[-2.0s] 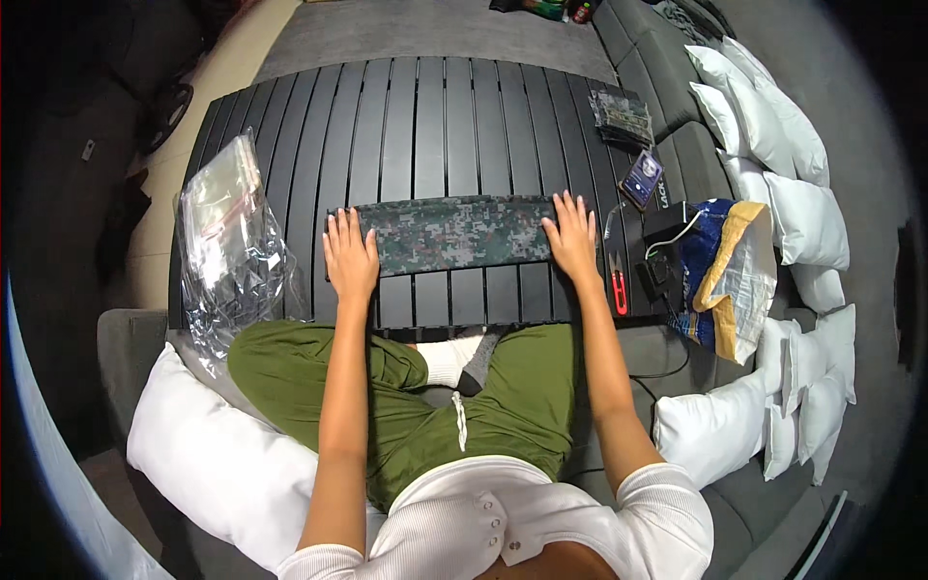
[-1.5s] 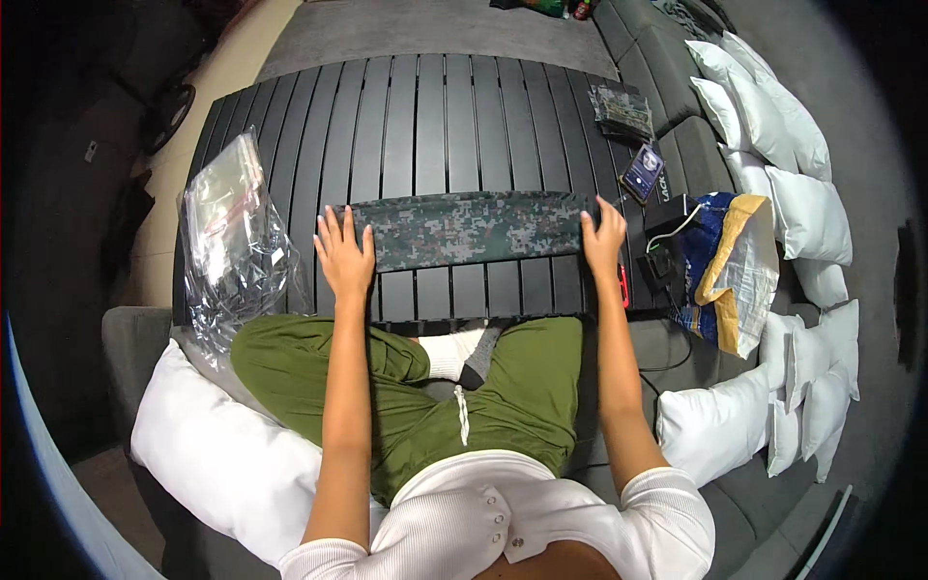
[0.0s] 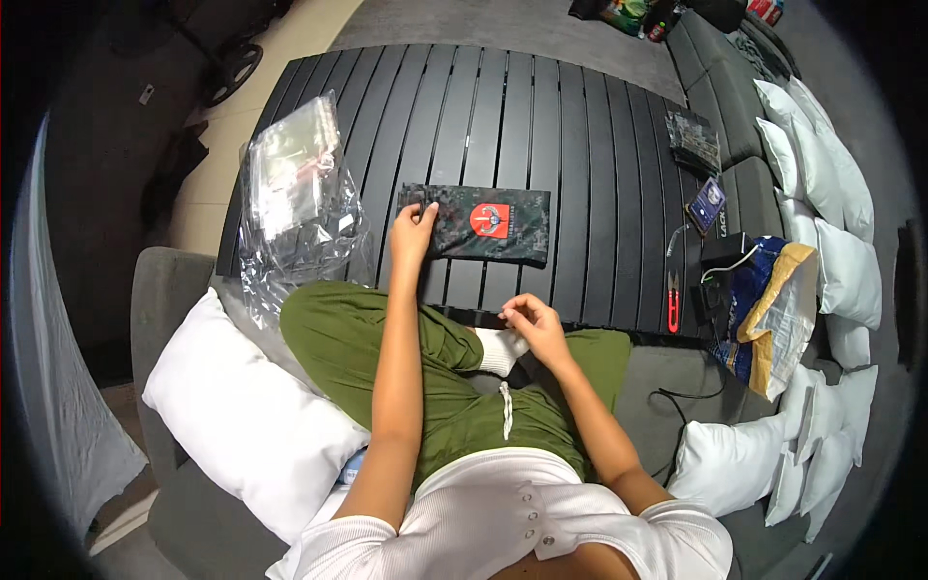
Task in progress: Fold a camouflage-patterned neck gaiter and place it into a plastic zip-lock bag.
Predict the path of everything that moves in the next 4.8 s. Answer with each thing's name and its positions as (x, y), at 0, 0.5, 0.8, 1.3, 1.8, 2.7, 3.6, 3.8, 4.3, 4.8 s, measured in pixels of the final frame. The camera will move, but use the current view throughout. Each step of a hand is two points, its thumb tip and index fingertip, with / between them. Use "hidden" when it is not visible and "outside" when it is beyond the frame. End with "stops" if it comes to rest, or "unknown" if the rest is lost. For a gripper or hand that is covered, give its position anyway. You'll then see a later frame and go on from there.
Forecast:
camouflage neck gaiter: (476, 223) (476, 223) (473, 224) (477, 223) (472, 225) (501, 246) (518, 246) (517, 251) (514, 250) (512, 236)
left hand: (435, 205)/(421, 208) (429, 198)/(416, 205) (417, 204)/(412, 208) (421, 206)/(419, 191) (449, 213)/(431, 191) (508, 223)/(521, 192) (498, 320)/(517, 302) (501, 319)/(514, 304) (487, 245)/(493, 247) (483, 215)/(476, 209)
right hand: (508, 311)/(505, 312) (525, 299)/(522, 300) (536, 286)/(534, 287) (540, 263)/(540, 255) (504, 233)/(514, 197) (558, 282)/(566, 263) (545, 328)/(547, 303) (554, 322)/(551, 297) (549, 240)/(548, 246) (543, 212)/(550, 230)

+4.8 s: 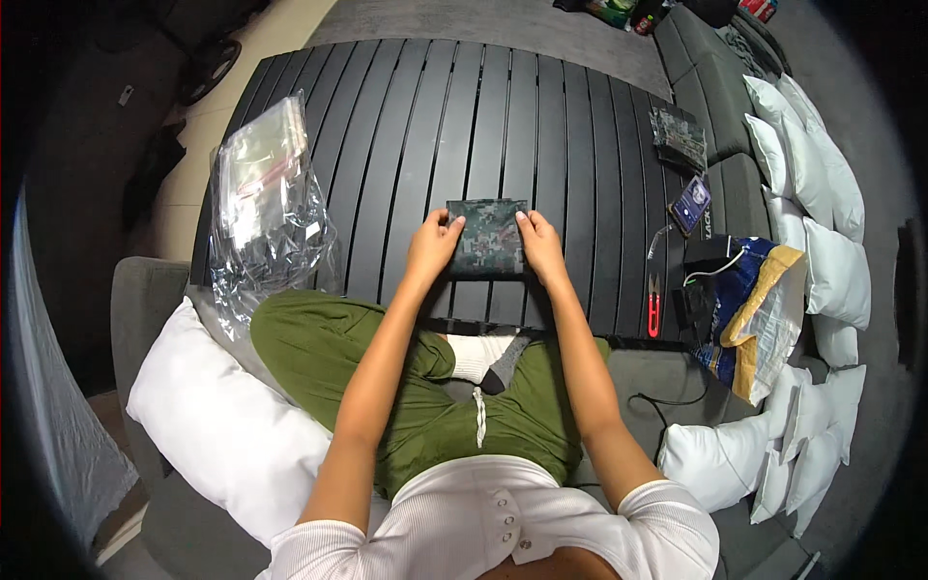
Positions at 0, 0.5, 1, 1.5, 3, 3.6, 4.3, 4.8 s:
camouflage neck gaiter: (486, 238) (490, 238) (492, 237) (492, 237) (486, 231) (504, 263) (498, 258) (498, 255)
left hand: (455, 217)/(449, 211) (459, 225)/(457, 208) (450, 223)/(441, 203) (484, 238)/(482, 206) (469, 265)/(481, 231) (481, 231)/(485, 229) (467, 297)/(466, 272) (467, 290)/(469, 278)
right hand: (518, 214)/(526, 232) (522, 208)/(528, 224) (544, 227)/(550, 213) unknown

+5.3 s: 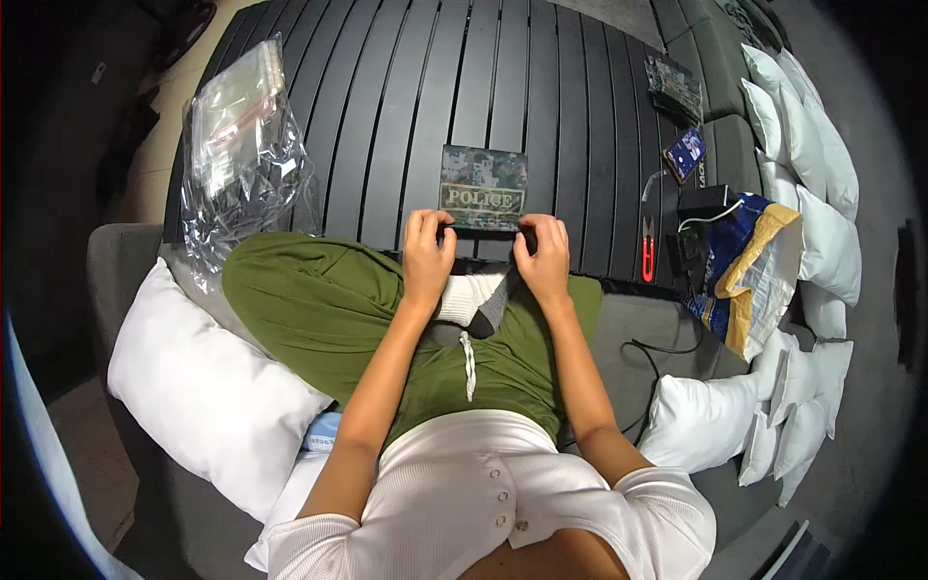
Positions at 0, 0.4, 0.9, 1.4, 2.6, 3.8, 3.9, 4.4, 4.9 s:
camouflage neck gaiter: (483, 190) (483, 189) (482, 187) (480, 185) (490, 181) (519, 180) stops
left hand: (445, 228)/(446, 219) (457, 239)/(459, 223) (462, 232)/(464, 221) (461, 229)/(460, 218) (458, 232)/(465, 213) (263, 116)/(258, 96) (266, 115)/(256, 90) (254, 115)/(256, 113) (291, 122)/(284, 119)
right hand: (521, 233)/(526, 225) (517, 240)/(521, 223) (509, 238)/(511, 226) (510, 233)/(511, 216) (504, 222)/(506, 198) (488, 223)/(493, 195) (489, 224)/(494, 196) (439, 230)/(440, 191) (464, 217)/(458, 200)

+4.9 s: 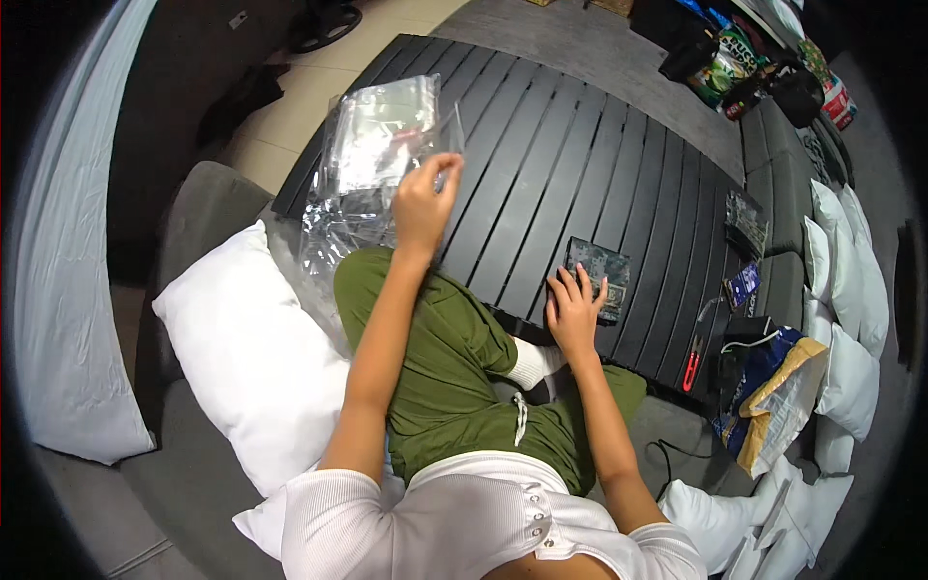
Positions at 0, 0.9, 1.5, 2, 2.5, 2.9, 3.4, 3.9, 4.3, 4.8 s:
clear plastic zip-lock bag: (426, 152) (543, 325) (552, 348) (554, 331) (552, 328) (552, 322) (561, 309) (573, 316) (549, 335) (558, 346)
left hand: (455, 166)/(448, 160) (493, 280)/(498, 273) (570, 348)/(577, 323) (571, 352)/(579, 326) (571, 356)/(578, 329) (563, 350)/(573, 328) (552, 333)/(558, 317) (558, 321)/(559, 301) (549, 321)/(534, 297) (561, 343)/(562, 307)
right hand: (554, 296)/(554, 281) (590, 329)/(584, 319) (582, 336)/(579, 324) (585, 338)/(586, 333) (576, 340)/(581, 327) (576, 339)/(583, 333) (583, 339)/(591, 335) (558, 365)/(574, 340) (592, 349)/(627, 330) (625, 338)/(632, 316)

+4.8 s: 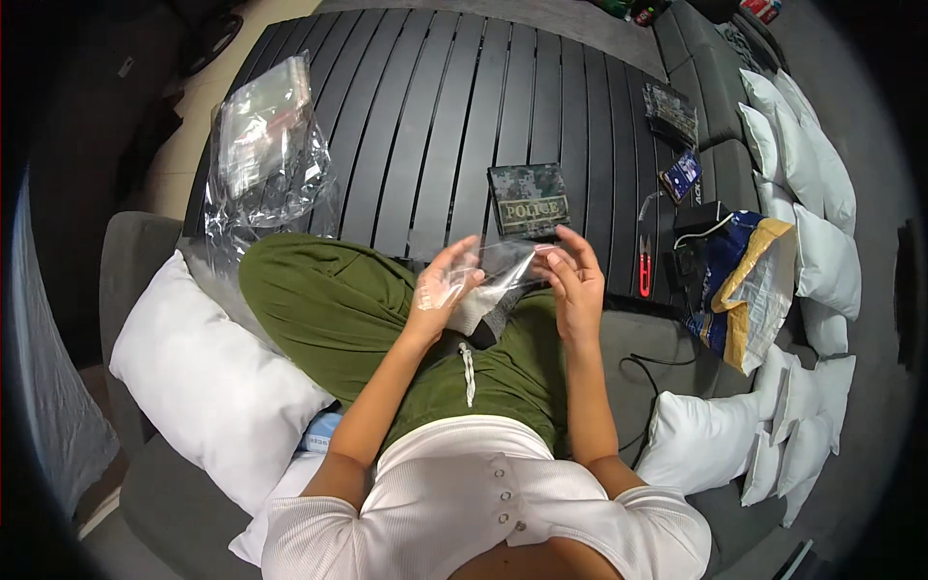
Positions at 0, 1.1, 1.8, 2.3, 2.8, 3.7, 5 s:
clear plastic zip-lock bag: (481, 281) (517, 279) (498, 251) (473, 238) (503, 231) (537, 229) (546, 253)
left hand: (485, 278)/(477, 239) (441, 257)/(487, 259) (450, 290)/(492, 251) (476, 321)/(483, 244) (480, 314)/(486, 239) (536, 336)/(537, 274) (564, 360)/(581, 326)
right hand: (554, 256)/(557, 229) (569, 266)/(617, 206) (582, 257)/(514, 261) (583, 270)/(530, 264) (625, 259)/(553, 205) (649, 272)/(573, 191) (606, 233)/(576, 199)

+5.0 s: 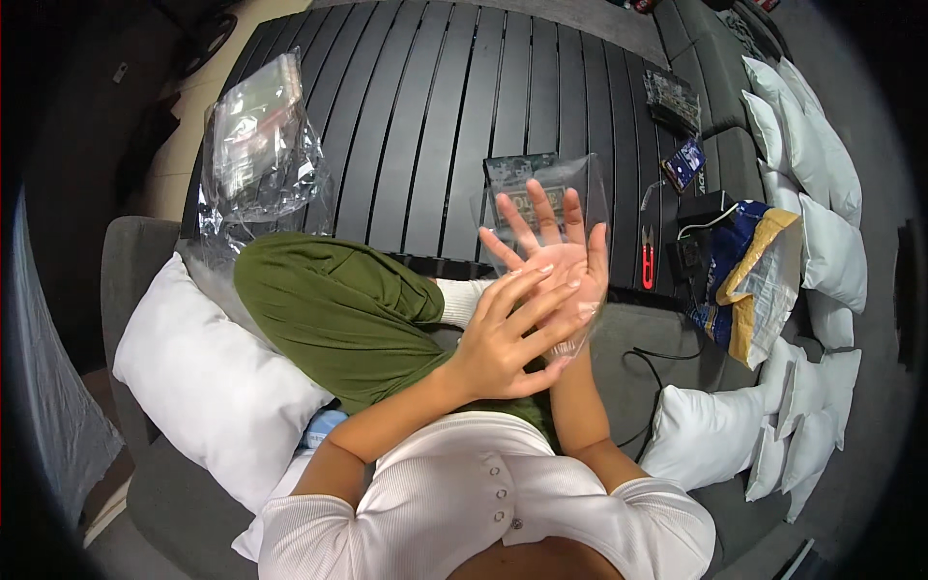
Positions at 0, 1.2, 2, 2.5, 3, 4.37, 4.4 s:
clear plastic zip-lock bag: (541, 246) (510, 234) (453, 235) (468, 222) (469, 221) (449, 180) (451, 178)
left hand: (561, 357)/(577, 322) (453, 193)/(445, 177) (454, 258)/(459, 240) (469, 258)/(480, 238) (485, 282)/(492, 274) (450, 196)/(464, 176) (450, 192)/(462, 173)
right hand: (603, 225)/(571, 190) (553, 225)/(513, 192) (487, 210)/(459, 197) (502, 202)/(466, 185) (487, 203)/(471, 186) (550, 224)/(544, 218) (551, 217)/(544, 213)

